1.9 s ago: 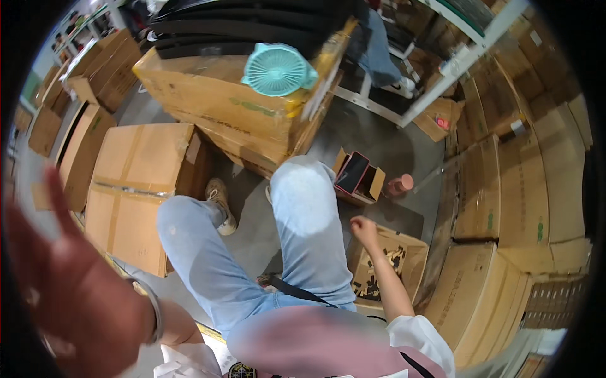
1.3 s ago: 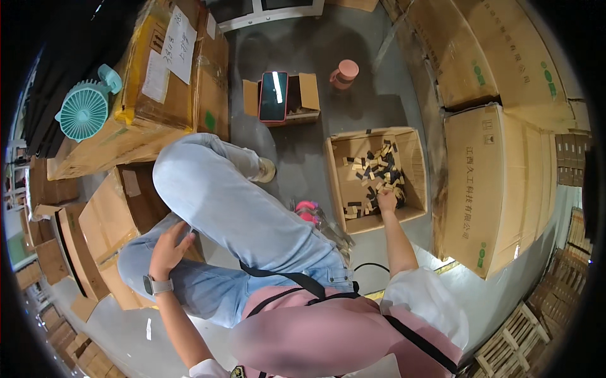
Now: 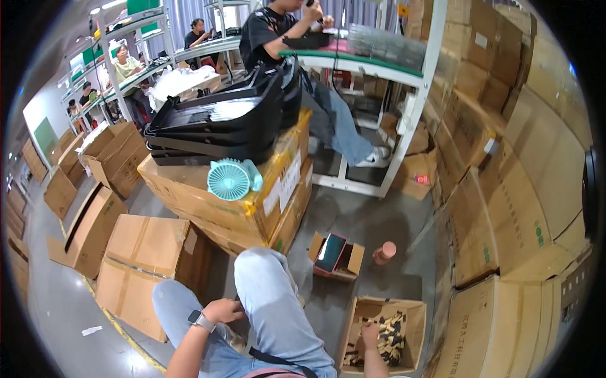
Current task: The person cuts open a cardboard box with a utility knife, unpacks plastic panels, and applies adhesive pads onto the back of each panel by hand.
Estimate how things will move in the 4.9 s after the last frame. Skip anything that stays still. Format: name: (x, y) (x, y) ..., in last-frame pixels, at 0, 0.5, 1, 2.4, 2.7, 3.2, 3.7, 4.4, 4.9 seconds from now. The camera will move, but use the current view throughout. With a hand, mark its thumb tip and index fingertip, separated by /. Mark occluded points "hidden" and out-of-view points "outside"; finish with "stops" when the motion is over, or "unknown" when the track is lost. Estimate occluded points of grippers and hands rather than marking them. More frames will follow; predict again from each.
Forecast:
taped cardboard box of panels: (150, 269) (150, 269) (150, 269) (150, 269) (150, 269) (150, 269) (150, 269) (143, 282) (156, 281)
black utility knife: hidden hidden (369, 60) (328, 162) (212, 270) (227, 318) (225, 316) (160, 261) (188, 220)
left hand: (243, 315)/(238, 310) (252, 324)/(245, 321) (255, 317)/(251, 315) (236, 341)/(232, 337) unknown
right hand: (363, 326)/(364, 326) (369, 214)/(368, 216) (369, 61)/(374, 53) (337, 158)/(328, 160) (216, 260)/(213, 267) (229, 312)/(225, 311) (228, 311)/(222, 306) (161, 265)/(158, 260) (185, 223)/(188, 214)

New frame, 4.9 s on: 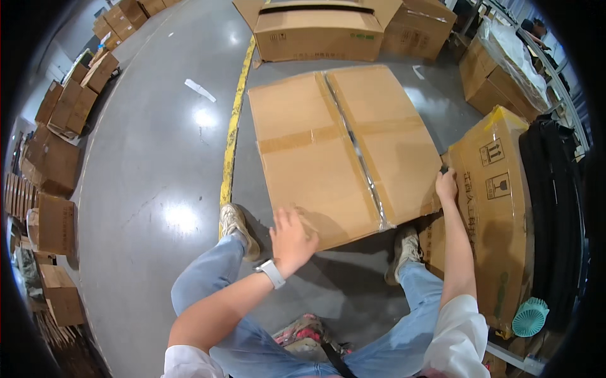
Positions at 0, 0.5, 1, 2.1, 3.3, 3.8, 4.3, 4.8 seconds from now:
taped cardboard box of panels: (348, 156) (345, 155) (333, 153) (333, 153) (361, 158) (337, 153) (341, 157) (325, 161)
black utility knife: (444, 170) (434, 181) (347, 113) hidden (385, 194) (407, 165) (435, 179) (408, 212)
left hand: (314, 235)/(296, 211) (283, 221)/(264, 215) (355, 325)/(356, 316) (329, 292)/(328, 284) (339, 219)/(328, 215) (219, 223)/(214, 208) (279, 218)/(245, 207) (313, 203)/(304, 200)
right hand: (441, 169)/(449, 167) (426, 182)/(430, 178) (344, 113)/(351, 116) (368, 218)/(373, 216) (382, 199)/(390, 194) (400, 175)/(409, 172) (432, 181)/(441, 182) (401, 218)/(411, 215)

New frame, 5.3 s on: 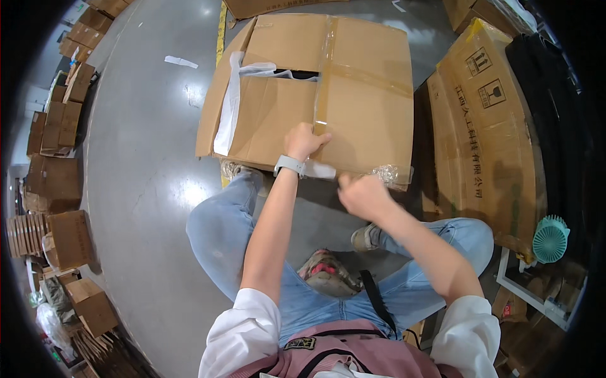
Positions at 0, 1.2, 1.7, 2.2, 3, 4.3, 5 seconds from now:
taped cardboard box of panels: (317, 99) (330, 105) (297, 115) (293, 112) (295, 126) (265, 103) (263, 99)
black utility knife: hidden (422, 134) (278, 211) (386, 63) (446, 98) hidden (307, 98)
left hand: (331, 137)/(316, 141) (336, 135)/(320, 139) (234, 144)/(221, 142) (220, 160)/(207, 168) (268, 282)/(261, 266) (280, 227)/(283, 214) (279, 128)/(269, 124)
right hand: (352, 186)/(355, 180) (411, 133)/(413, 139) (283, 215)/(290, 217) (394, 66)/(400, 67) (450, 97)/(440, 101) (418, 150)/(423, 147) (306, 104)/(310, 93)

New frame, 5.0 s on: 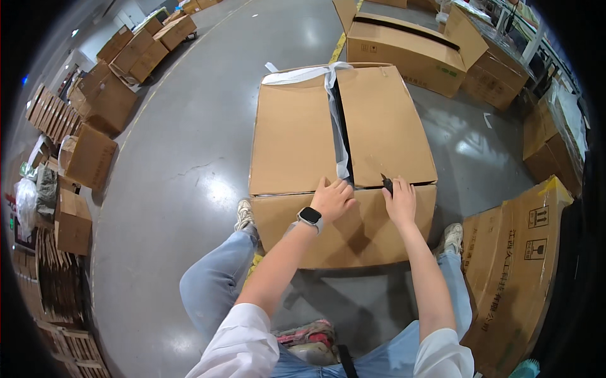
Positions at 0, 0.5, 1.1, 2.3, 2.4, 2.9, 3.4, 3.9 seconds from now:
taped cardboard box of panels: (343, 161) (336, 163) (342, 161) (357, 203) (369, 214) (361, 208) (347, 221) (347, 221)
black utility knife: (387, 184) (341, 177) (463, 139) (433, 254) (439, 270) (464, 357) (524, 359) (528, 344)
white foam wrapping sheet: (308, 75) (308, 75) (308, 75) (308, 75) (308, 75) (277, 135) (264, 147) (259, 160)
left hand: (352, 200)/(345, 191) (210, 169)/(198, 164) (259, 190)/(234, 186) (257, 209)/(253, 208) (259, 209)/(254, 207) (248, 165)/(254, 165) (218, 138)/(226, 135) (213, 164)/(221, 162)
right hand: (384, 189)/(392, 182) (343, 183)/(348, 175) (458, 142)/(467, 145) (429, 266)/(437, 267) (430, 265)/(438, 267) (461, 360)/(456, 360) (519, 363)/(519, 365) (522, 349)/(532, 339)

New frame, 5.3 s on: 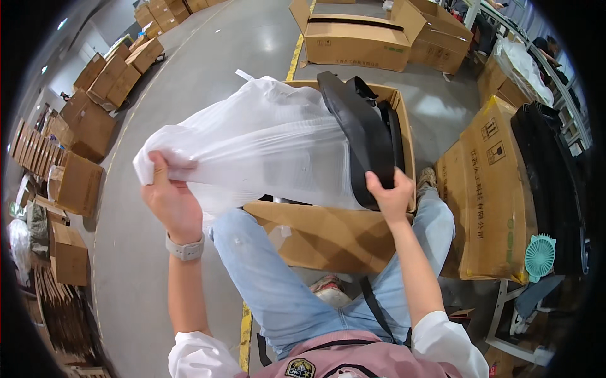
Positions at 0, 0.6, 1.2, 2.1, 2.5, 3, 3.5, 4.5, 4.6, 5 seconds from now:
white foam wrapping sheet: (256, 146) (212, 150) (179, 254) (210, 315) (213, 318) (227, 286) stops
black plastic panel: (362, 137) (403, 112) (357, 135) (355, 159) (357, 181) (310, 259) (324, 254) (347, 278) stops
left hand: (155, 153)/(164, 145) (51, 186)/(45, 186) (210, 315)/(198, 312) (277, 322)/(274, 321) (283, 325)/(277, 320) (257, 197)/(287, 201) (271, 238)/(284, 231) (332, 275)/(340, 273) (333, 280)/(340, 277) (331, 294)/(336, 292)
right hand: (366, 175)/(377, 174) (441, 176)/(441, 177) (387, 195)/(399, 188) (396, 244)/(414, 234) (401, 283)/(414, 274) (345, 337)/(369, 335) (462, 318)/(472, 311) (402, 326)/(401, 326) (401, 336)/(400, 335) (357, 336)/(366, 342)

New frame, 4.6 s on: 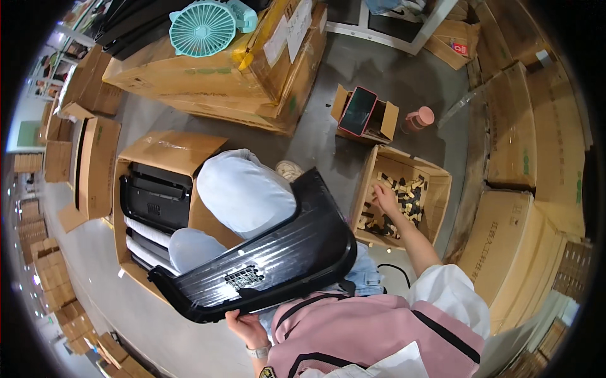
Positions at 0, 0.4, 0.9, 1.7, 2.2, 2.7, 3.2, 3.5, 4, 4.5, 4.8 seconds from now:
black plastic panel: (265, 263) (263, 268) (278, 255) (257, 236) stops
small black adhesive pads: hidden hidden (371, 209) (392, 165) (224, 265) (216, 263) (211, 267) (208, 276) stops
left hand: (235, 308)/(235, 299) (243, 316)/(244, 309) (244, 295)/(246, 284) (251, 305)/(257, 300) (233, 284)/(227, 276) (215, 275)/(216, 273) (213, 279)/(215, 274) (217, 286)/(216, 286) (213, 291)/(207, 289) stops
right hand: (372, 187)/(374, 184) (361, 231)/(374, 219) (371, 211)/(374, 211) (395, 159)/(392, 155) (226, 259)/(221, 253) (206, 242)/(210, 251) (207, 262)/(212, 259) (205, 272)/(214, 275) (200, 278)/(213, 285) stops

